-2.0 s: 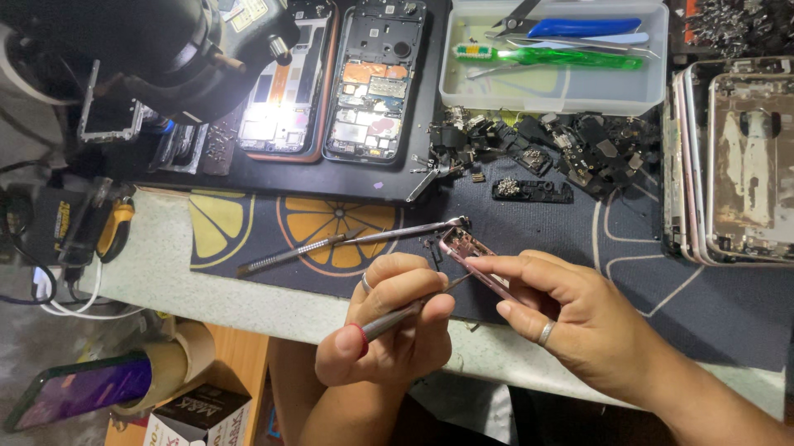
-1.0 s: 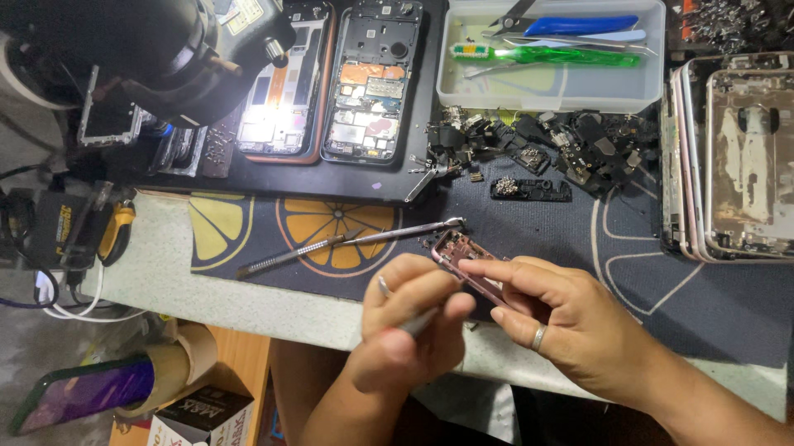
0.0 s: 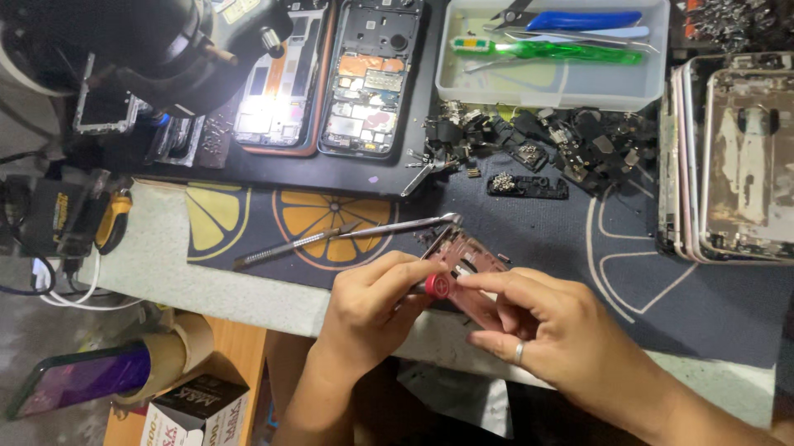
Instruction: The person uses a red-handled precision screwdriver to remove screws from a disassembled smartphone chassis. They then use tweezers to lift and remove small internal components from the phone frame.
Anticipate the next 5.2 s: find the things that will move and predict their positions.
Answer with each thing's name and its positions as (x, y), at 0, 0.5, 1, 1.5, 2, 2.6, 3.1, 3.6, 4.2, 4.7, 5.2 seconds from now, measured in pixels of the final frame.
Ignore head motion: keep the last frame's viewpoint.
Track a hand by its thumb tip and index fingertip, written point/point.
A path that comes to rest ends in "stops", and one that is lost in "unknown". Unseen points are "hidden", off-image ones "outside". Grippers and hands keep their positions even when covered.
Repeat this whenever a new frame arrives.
red-capped precision screwdriver: (433, 286) (435, 332) (432, 351) (434, 346) (435, 344) (442, 343) (442, 340) stops
rose-gold phone chassis: (478, 282) (504, 307) (504, 315) (501, 313) (501, 312) (506, 316) (500, 311) (502, 313) (504, 315) (507, 313) (507, 309)
left hand: (431, 296)/(440, 263) (441, 304)/(446, 276) (450, 316)/(447, 296) (448, 316)/(447, 294) (449, 316)/(445, 296) (455, 316)/(448, 299) (452, 317)/(444, 296) (452, 318)/(446, 296) (453, 317)/(448, 298) (451, 317)/(453, 294) (451, 315)/(453, 291)
right hand: (476, 340)/(462, 284) (538, 260)/(536, 242) (526, 269)/(519, 249) (506, 277)/(512, 268) (510, 288)/(503, 271) (439, 141)/(447, 128) (410, 156)/(415, 148) (440, 117)/(441, 107) (414, 163)/(411, 149) (417, 153)/(423, 135) (483, 144)/(483, 124)

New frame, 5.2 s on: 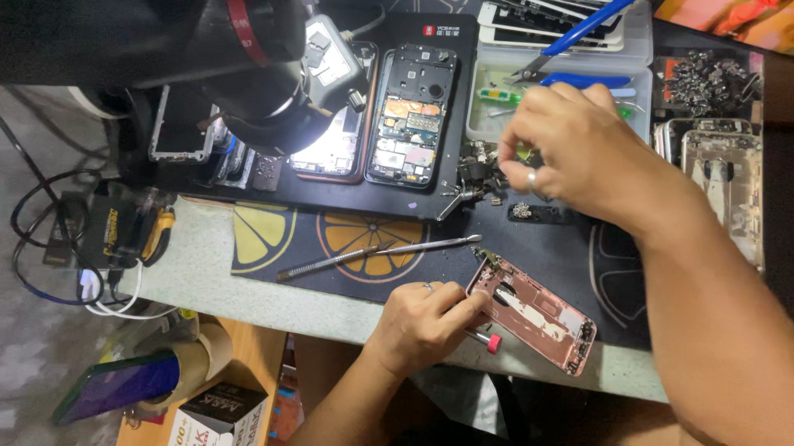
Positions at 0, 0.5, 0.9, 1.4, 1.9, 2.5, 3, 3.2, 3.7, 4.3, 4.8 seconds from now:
red-capped precision screwdriver: (478, 336) (478, 335) (479, 335) (470, 347) (423, 339) (387, 321) (406, 273) (413, 277) (397, 279) (433, 290) (434, 304)
rose-gold phone chassis: (531, 313) (532, 314) (532, 314) (530, 326) (512, 318) (505, 317) (503, 317) (502, 316) (502, 318) (501, 324) (505, 331)
left hand: (482, 319)/(486, 299) (474, 315)/(486, 294) (481, 317)/(487, 296) (480, 319)/(481, 298) (460, 309)/(440, 284) (385, 342)/(395, 295) (423, 270)/(378, 258) (423, 275)/(389, 264) (392, 277)/(366, 266) (442, 287)/(414, 279) (435, 292)/(411, 290)
right hand: (514, 179)/(516, 164) (507, 209)/(510, 200) (504, 207)/(510, 194) (533, 403)/(528, 304) (557, 353)/(532, 300) (555, 355)/(531, 302) (553, 354)/(531, 301) (552, 353)/(530, 300) (553, 353)/(536, 305) (523, 378)/(536, 310) (517, 383)/(519, 301)

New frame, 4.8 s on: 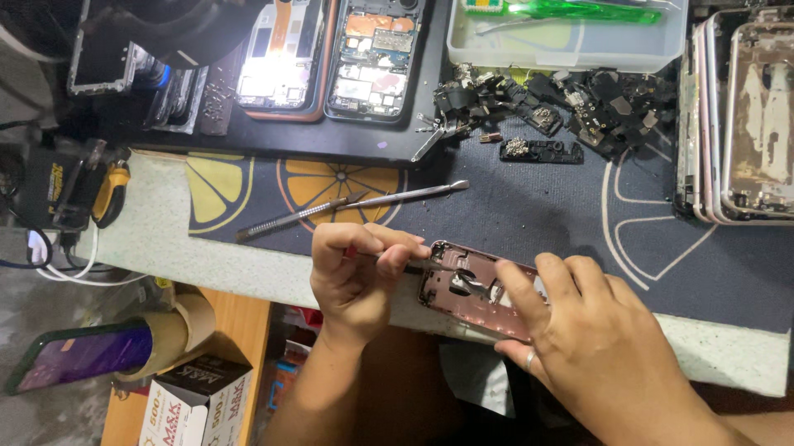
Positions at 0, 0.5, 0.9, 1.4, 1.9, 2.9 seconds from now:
red-capped precision screwdriver: (399, 260) (345, 233) (347, 228) (346, 229) (349, 225) (428, 304)
rose-gold phone chassis: (490, 292) (471, 305) (478, 314) (481, 282) (485, 284) (496, 297)
left hand: (401, 246)/(372, 243) (340, 223)/(293, 201) (341, 218)/(297, 201) (340, 220)/(295, 199) (336, 218)/(300, 193) (464, 306)/(412, 312)
right hand: (503, 352)/(507, 258) (498, 364)/(493, 269) (462, 385)/(474, 272) (478, 337)/(474, 266) (490, 336)/(476, 277) (530, 351)/(497, 296)

